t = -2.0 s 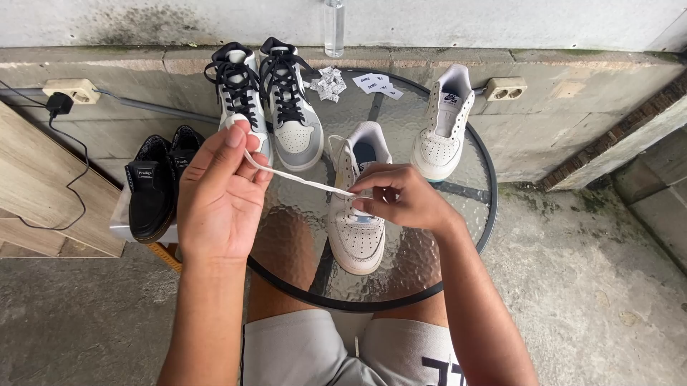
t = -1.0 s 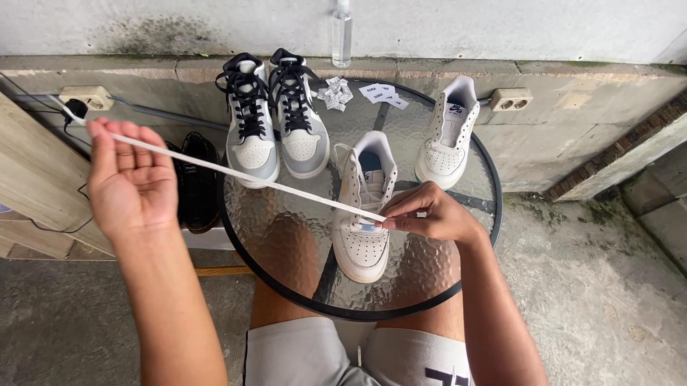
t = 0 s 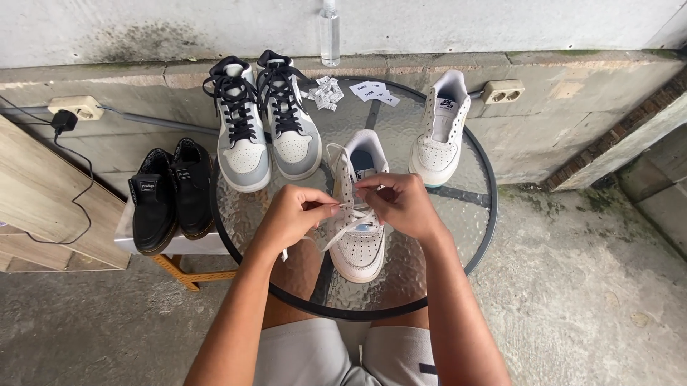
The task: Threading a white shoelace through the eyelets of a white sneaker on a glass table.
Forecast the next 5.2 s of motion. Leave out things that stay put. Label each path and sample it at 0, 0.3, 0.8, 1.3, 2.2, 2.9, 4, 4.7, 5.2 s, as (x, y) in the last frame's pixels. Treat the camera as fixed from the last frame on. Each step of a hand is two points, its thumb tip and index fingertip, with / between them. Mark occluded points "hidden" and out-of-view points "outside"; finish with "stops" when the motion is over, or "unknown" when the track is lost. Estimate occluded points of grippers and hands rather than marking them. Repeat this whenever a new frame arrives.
white low-top sneaker with blue lace tag: (360, 208) (357, 208) (347, 213) (349, 219) (346, 215) stops
left hand: (335, 211)/(340, 204) (336, 208)/(340, 200) (334, 205)/(335, 202) (336, 204)/(342, 211) (337, 190)/(355, 176) (332, 192)/(352, 184) (340, 205)/(354, 188) stops
right hand: (367, 196)/(357, 187) (361, 193)/(347, 180) (355, 193)/(341, 187) (358, 210)/(346, 191) (353, 210)/(345, 162) (353, 210)/(340, 169) (360, 206)/(345, 198) (395, 205)/(390, 198) (373, 189)/(358, 191)

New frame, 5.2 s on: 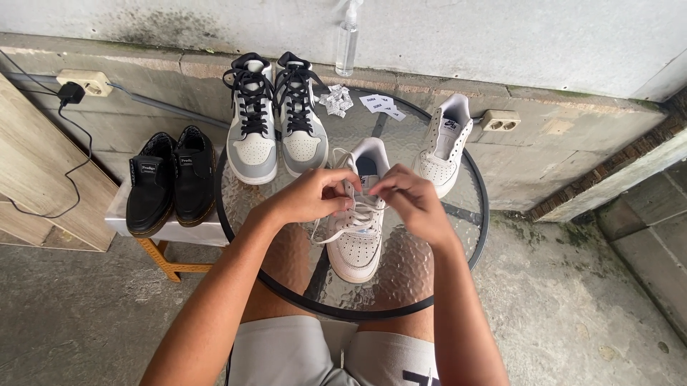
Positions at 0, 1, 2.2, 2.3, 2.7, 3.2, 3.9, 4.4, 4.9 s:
white shoelace: (352, 218) (356, 216) (347, 217) (345, 219) (349, 217) (357, 205) (365, 209) stops
left hand: (347, 205)/(361, 190) (351, 212)/(365, 189) (341, 195)/(348, 178) (339, 192)/(347, 177) (335, 190)/(344, 179) (336, 195)/(343, 169) (345, 199)/(355, 185) (344, 206)/(352, 181) (345, 204)/(352, 179)
right hand: (384, 192)/(369, 192) (380, 202)/(377, 205) (369, 203)/(366, 198) (365, 203)/(363, 200) (368, 202)/(367, 205) (383, 196)/(378, 203) (407, 188)/(399, 192) (399, 187)/(389, 192) (401, 186)/(392, 191)

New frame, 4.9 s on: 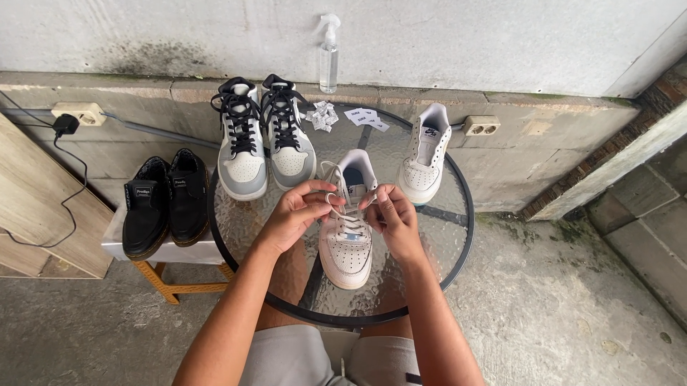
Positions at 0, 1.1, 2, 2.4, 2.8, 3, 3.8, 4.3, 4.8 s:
left hand: (330, 210)/(336, 188) (338, 210)/(338, 193) (341, 209)/(341, 193) (335, 211)/(350, 191) (340, 213)/(348, 196) (339, 210)/(348, 198) (338, 209)/(342, 200) (338, 208)/(345, 202) (328, 207)/(343, 190)
right hand: (382, 190)/(374, 196) (346, 215)/(344, 211) (374, 198)/(367, 203) (377, 196)/(376, 203) (379, 197)/(379, 213) (385, 194)/(382, 209) (386, 192)/(384, 206) (390, 192)/(389, 202) (367, 174)/(385, 199)

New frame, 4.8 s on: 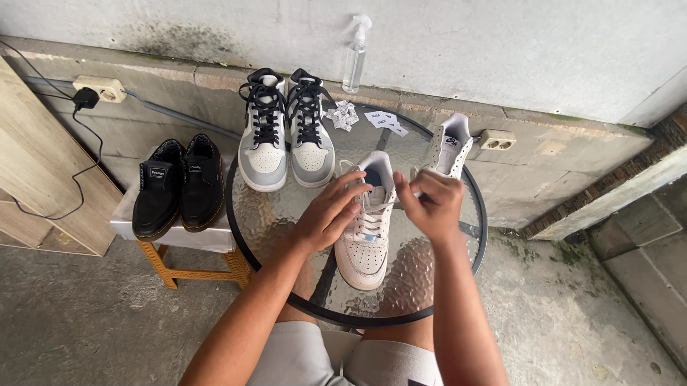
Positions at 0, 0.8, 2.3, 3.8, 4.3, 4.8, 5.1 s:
white shoelace: (376, 211) (353, 185) (366, 211) (387, 205) (394, 204) stops
left hand: (356, 205)/(371, 189) (365, 208)/(358, 172) (359, 198)/(365, 172) (360, 191)/(358, 186) (357, 191)/(354, 187) (367, 199)/(358, 189) (363, 196)/(357, 188)
right hand: (398, 176)/(412, 202) (296, 157)/(320, 160) (362, 189)/(368, 193) (404, 161)/(388, 170) (427, 177)/(415, 181) stops

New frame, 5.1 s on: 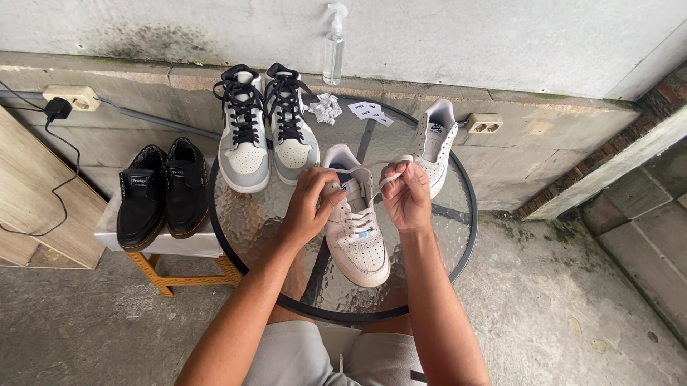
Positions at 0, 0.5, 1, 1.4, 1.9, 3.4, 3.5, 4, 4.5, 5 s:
white shoelace: (380, 192) (378, 190) (367, 175) (348, 181) (355, 165) (367, 213) (367, 213) (361, 198) (357, 174) (352, 179)
left hand: (344, 191)/(338, 183) (342, 191)/(337, 185) (338, 188)/(338, 183) (361, 199)/(353, 189) (369, 202)/(361, 202) (367, 197)/(361, 201) (365, 195)/(362, 198) (357, 166)/(357, 170) (335, 107)/(336, 111) (316, 116)/(312, 126)
right hand: (409, 166)/(398, 169) (409, 168)/(399, 170) (363, 118)/(359, 131) (314, 131)/(317, 146) (344, 98)/(340, 93) (334, 121)/(334, 103) (347, 137)/(345, 122) (364, 191)/(360, 195) (361, 197)/(361, 195) (363, 205)/(371, 189)

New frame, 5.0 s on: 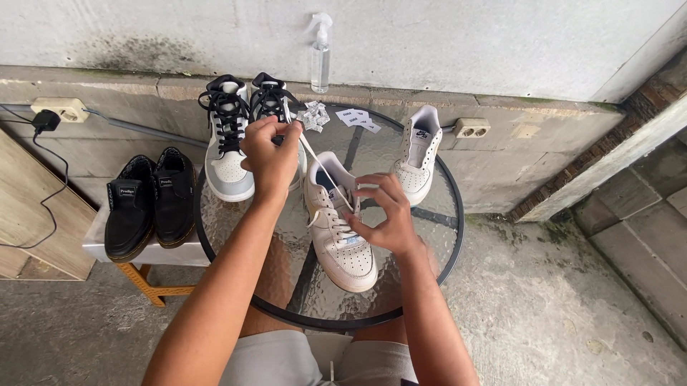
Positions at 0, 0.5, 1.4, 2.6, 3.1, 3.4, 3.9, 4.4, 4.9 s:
white shoelace: (335, 188) (346, 224) (341, 221) (343, 215) (337, 206) (340, 209) (342, 213) stops
left hand: (298, 126)/(295, 136) (345, 213)/(350, 208) (345, 200)/(328, 204) (337, 194)/(324, 194) (339, 193)/(325, 194) (337, 193)/(324, 195) (336, 197)/(323, 197) (339, 200)/(321, 200) (337, 192)/(321, 193)
right hand: (345, 214)/(353, 198) (349, 232)/(363, 212) (348, 233)/(361, 213) (350, 231)/(364, 215) (330, 219)/(335, 213) (337, 229)/(330, 231) (331, 247)/(333, 251) (311, 275)/(318, 279) (310, 281)/(320, 287)

